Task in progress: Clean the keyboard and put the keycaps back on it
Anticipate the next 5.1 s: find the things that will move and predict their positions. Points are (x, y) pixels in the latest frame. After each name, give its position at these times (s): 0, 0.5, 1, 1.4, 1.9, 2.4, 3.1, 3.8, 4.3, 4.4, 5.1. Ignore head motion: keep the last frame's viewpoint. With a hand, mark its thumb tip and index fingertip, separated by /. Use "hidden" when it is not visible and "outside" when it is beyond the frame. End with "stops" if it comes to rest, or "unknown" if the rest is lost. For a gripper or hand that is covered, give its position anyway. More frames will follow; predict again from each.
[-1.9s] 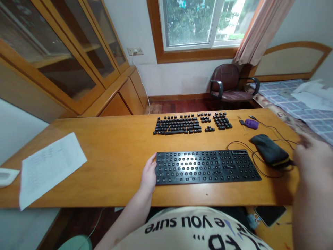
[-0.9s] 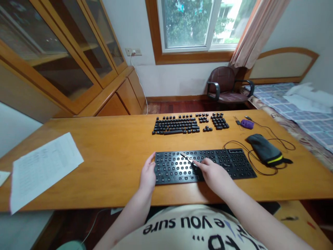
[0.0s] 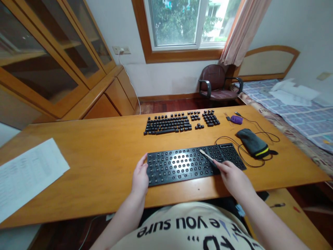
white toothbrush: (213, 161) (239, 163) (252, 166) (237, 160) (251, 162) (229, 154) (199, 154) (176, 151) (178, 150) (173, 150) (157, 162)
black keyboard without keycaps: (195, 164) (193, 163) (195, 163) (188, 160) (188, 158) (186, 157) stops
left hand: (148, 164)/(146, 155) (148, 163)/(146, 155) (147, 164)/(146, 155) (142, 164)/(139, 154) (142, 162)/(139, 153) (140, 159)/(138, 151) (139, 158)/(139, 150) (135, 154)/(140, 150) (133, 154)/(139, 150) (133, 154)/(140, 150) (138, 154)/(143, 151)
right hand: (226, 167)/(218, 160) (247, 170)/(240, 164) (256, 173)/(250, 166) (242, 168)/(236, 161) (258, 170)/(248, 165) (240, 156)/(229, 154) (206, 151)/(199, 154) (181, 150)/(175, 152) (181, 147)/(177, 150) (175, 148)/(171, 151) (165, 163)/(157, 164)

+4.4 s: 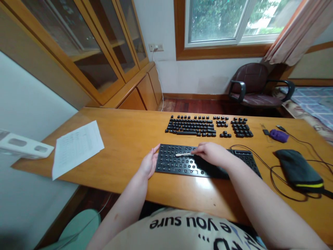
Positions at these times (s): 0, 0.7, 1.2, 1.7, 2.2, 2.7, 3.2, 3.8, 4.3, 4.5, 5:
white toothbrush: (193, 153) (175, 162) (179, 169) (168, 177) (185, 163) (188, 161) (171, 178) (175, 176) (186, 171) (186, 181) (190, 178)
left hand: (154, 148)/(160, 145) (158, 149)/(162, 147) (160, 150)/(162, 148) (161, 150)/(165, 148) stops
right hand: (196, 153)/(190, 154) (183, 165)/(174, 163) (189, 170)/(179, 165) (179, 174)/(169, 171) (194, 167)/(186, 162) (192, 165)/(186, 161) (178, 174)/(169, 171) (186, 180)/(176, 175) (195, 176)/(185, 172) (195, 181)/(185, 178) (200, 183)/(189, 180)

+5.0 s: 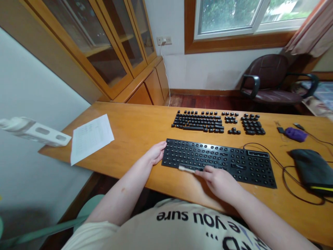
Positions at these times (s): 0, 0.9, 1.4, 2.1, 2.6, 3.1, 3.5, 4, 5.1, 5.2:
white toothbrush: (196, 172) (207, 170) (236, 179) (246, 184) (237, 181) (291, 188) (275, 183) (267, 179) (270, 171) (291, 177)
right hand: (205, 178)/(194, 174) (213, 178)/(202, 172) (247, 184)/(235, 179) (255, 190)/(244, 184) (248, 188)/(235, 181) (296, 206)/(285, 191) (289, 200)/(280, 188) (279, 191)/(273, 182) (280, 184)/(274, 174) (296, 184)/(292, 177)

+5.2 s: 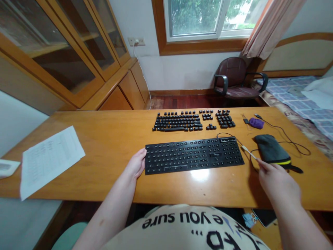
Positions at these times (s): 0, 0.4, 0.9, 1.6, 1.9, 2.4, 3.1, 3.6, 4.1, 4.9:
white toothbrush: (258, 160) (247, 156) (258, 179) (244, 161) (239, 154) (239, 146) (236, 151) (240, 151) (244, 151) (222, 176)
right hand: (262, 166)/(258, 161) (254, 166)/(250, 158) (264, 184)/(257, 179) unknown

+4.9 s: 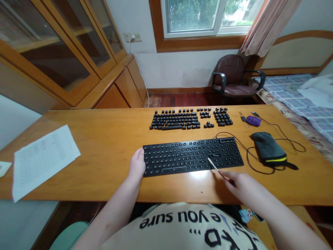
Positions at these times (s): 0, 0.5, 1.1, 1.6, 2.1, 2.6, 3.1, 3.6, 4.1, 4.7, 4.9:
white toothbrush: (220, 173) (207, 157) (209, 172) (207, 173) (210, 159) (204, 169) (201, 156) (203, 163) (198, 164) (190, 146) (191, 146)
right hand: (226, 181)/(217, 174) (207, 166)/(203, 154) (213, 183)/(206, 170) (210, 182)/(203, 170) (213, 167)/(209, 155) (208, 179)/(201, 167) (202, 161)/(198, 151) (206, 173)/(200, 162) (202, 171)/(195, 160) (196, 147)/(189, 148) (196, 146)/(188, 148)

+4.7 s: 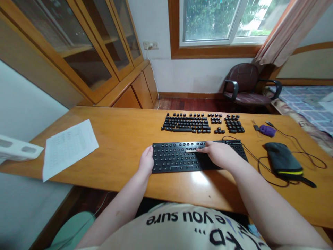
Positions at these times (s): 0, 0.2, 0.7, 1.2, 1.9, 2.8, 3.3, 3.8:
white toothbrush: (200, 149) (201, 149) (173, 155) (206, 156) (186, 156) (171, 159) (171, 165) (179, 162)
black keyboard without keycaps: (199, 156) (199, 156) (207, 159) stops
left hand: (153, 146)/(157, 147) (154, 146)/(158, 147) (161, 149)/(164, 149) stops
right hand: (207, 151)/(199, 151) (206, 149)/(198, 151) (176, 157)/(169, 156) (211, 156)/(205, 157) (189, 157)/(185, 157) (173, 162)/(168, 158) (173, 168)/(167, 168) (179, 168)/(173, 164)

